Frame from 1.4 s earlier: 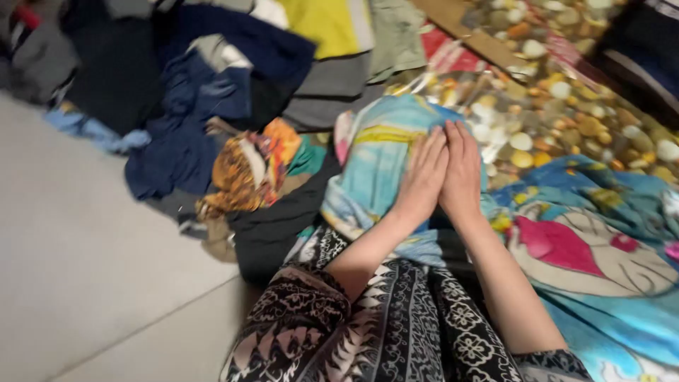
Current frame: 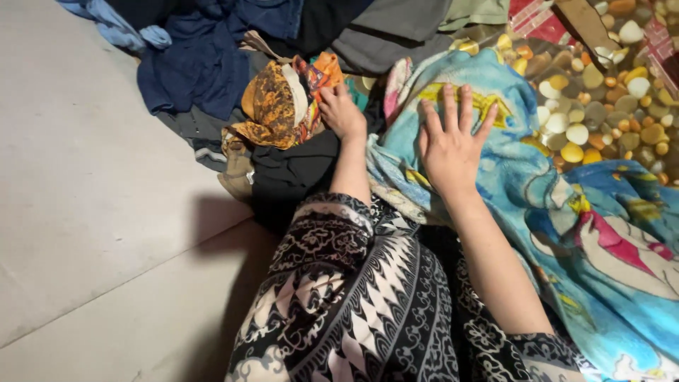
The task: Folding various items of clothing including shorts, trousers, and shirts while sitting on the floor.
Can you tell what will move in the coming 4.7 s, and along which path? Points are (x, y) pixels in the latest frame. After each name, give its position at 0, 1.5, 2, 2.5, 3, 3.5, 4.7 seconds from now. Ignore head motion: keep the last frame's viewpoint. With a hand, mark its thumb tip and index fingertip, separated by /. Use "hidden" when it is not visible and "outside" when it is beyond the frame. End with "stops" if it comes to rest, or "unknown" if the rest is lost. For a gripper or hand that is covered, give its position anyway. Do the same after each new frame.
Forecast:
teal green sports shorts: (355, 95) (576, 212) outside outside outside outside (651, 212)
left hand: (345, 97)/(341, 88) (541, 189)/(563, 158) unknown
right hand: (424, 126)/(428, 105) (629, 265)/(659, 255) outside outside (651, 244)/(675, 251) outside (611, 295)/(630, 276)

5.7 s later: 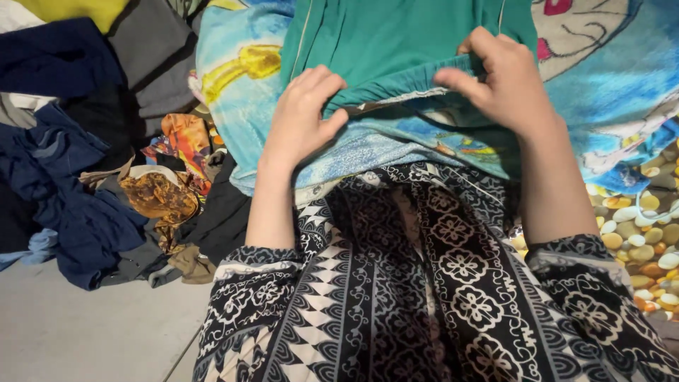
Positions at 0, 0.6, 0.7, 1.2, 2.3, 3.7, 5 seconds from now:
teal green sports shorts: (403, 45) (390, 29) (392, 27) (407, 39) (403, 36) (391, 52) (398, 47)
left hand: (344, 112)/(340, 89) (265, 73)/(268, 54) (252, 74)/(256, 57) (320, 107)/(326, 103) (268, 125)/(237, 129) (337, 121)/(345, 96) (315, 131)/(289, 118)
right hand: (441, 72)/(466, 55) (496, 70)/(477, 42) (520, 73)/(497, 42) (536, 102)/(531, 75) (556, 75)/(579, 86) (471, 77)/(507, 71) (514, 56)/(536, 47)

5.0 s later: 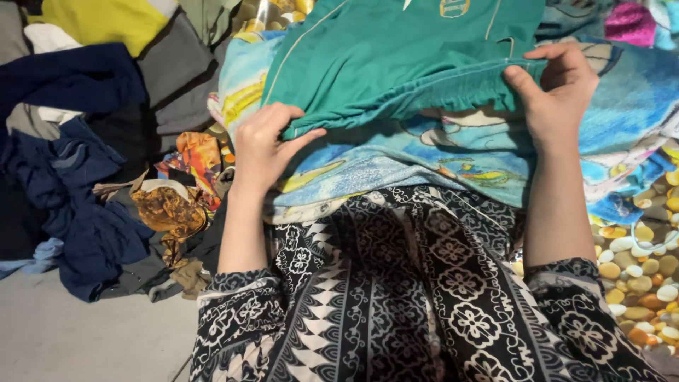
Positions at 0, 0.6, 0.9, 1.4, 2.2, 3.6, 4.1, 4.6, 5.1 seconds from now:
teal green sports shorts: (403, 58) (402, 57) (400, 59) (398, 58) (378, 56) (339, 88) (317, 115) (293, 144) (284, 145)
left hand: (322, 131)/(299, 117) (292, 134)/(275, 131) (314, 136)/(316, 116) (322, 153)/(302, 147) (295, 143)/(290, 123) (298, 151)/(313, 141) (243, 160)/(255, 147) (191, 195)/(207, 169) (164, 201)/(175, 170)
right hand: (509, 73)/(529, 66) (519, 62)/(538, 55) (510, 64)/(528, 58) (503, 62)/(522, 57) (380, 106)/(372, 85) (393, 194)/(391, 174) (357, 55)/(356, 45) (349, 89)/(367, 77) (316, 91)/(334, 96)

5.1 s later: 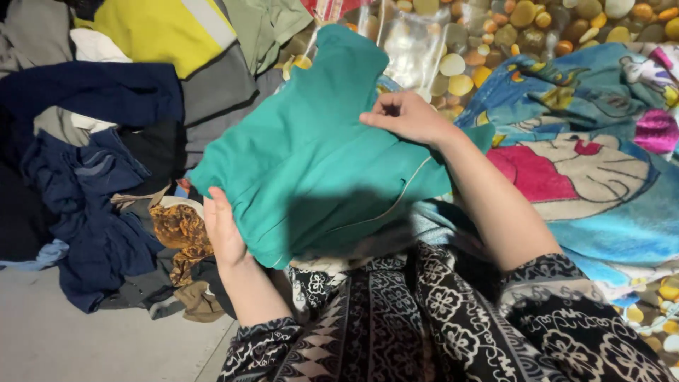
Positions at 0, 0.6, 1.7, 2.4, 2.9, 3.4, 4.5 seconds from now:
teal green sports shorts: (329, 159) (408, 43) outside (437, 32) (411, 39) (432, 49) (427, 46)
left hand: (210, 189)/(222, 162) (262, 53)/(226, 22) outside (338, 46)/(342, 20) outside outside (474, 14)/outside
right hand: (367, 117)/(380, 125) outside outside (469, 126)/(471, 110) (484, 90)/(503, 71) (483, 99)/(493, 105) (473, 103)/(481, 105)

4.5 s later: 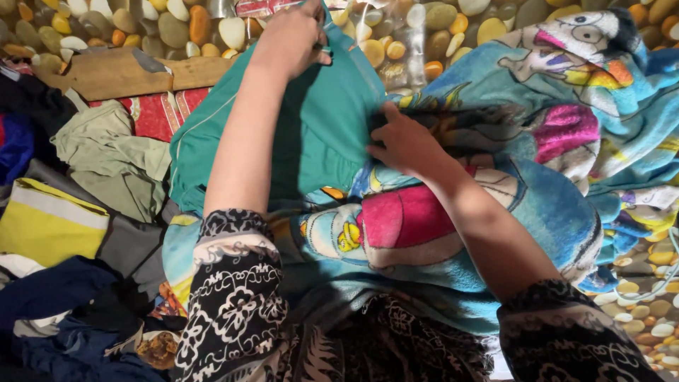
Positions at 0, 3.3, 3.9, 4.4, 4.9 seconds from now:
teal green sports shorts: (297, 122) (292, 104) (277, 60) (178, 50) (299, 97)
left hand: (327, 66)/(324, 48) (90, 95)/(43, 75) outside outside (255, 166)/(254, 159)
right hand: (371, 151)/(381, 147) outside outside outside (377, 129)/(383, 112)

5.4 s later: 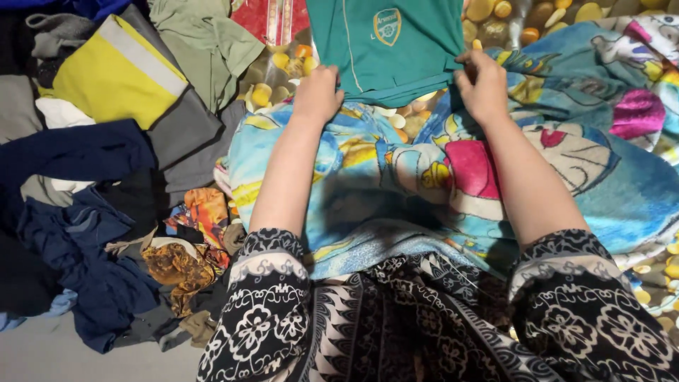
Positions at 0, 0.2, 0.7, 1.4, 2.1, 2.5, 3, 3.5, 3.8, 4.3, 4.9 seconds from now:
left hand: (341, 92)/(334, 78) (335, 97)/(330, 89) (332, 104)/(329, 103) (351, 102)/(339, 80) (341, 101)/(335, 94) (333, 60)/(326, 58) (353, 99)/(325, 80) (337, 115)/(328, 108) (336, 116)/(319, 110) (353, 105)/(348, 81) (327, 96)/(330, 83)
right hand: (456, 75)/(461, 60) (474, 65)/(467, 61) (473, 74)/(466, 75) (456, 80)/(462, 58) (472, 73)/(478, 57) (447, 81)/(467, 49) (446, 86)/(467, 49) (447, 88)/(463, 57) (445, 89)/(456, 61) (449, 80)/(455, 65) (461, 71)/(467, 61)

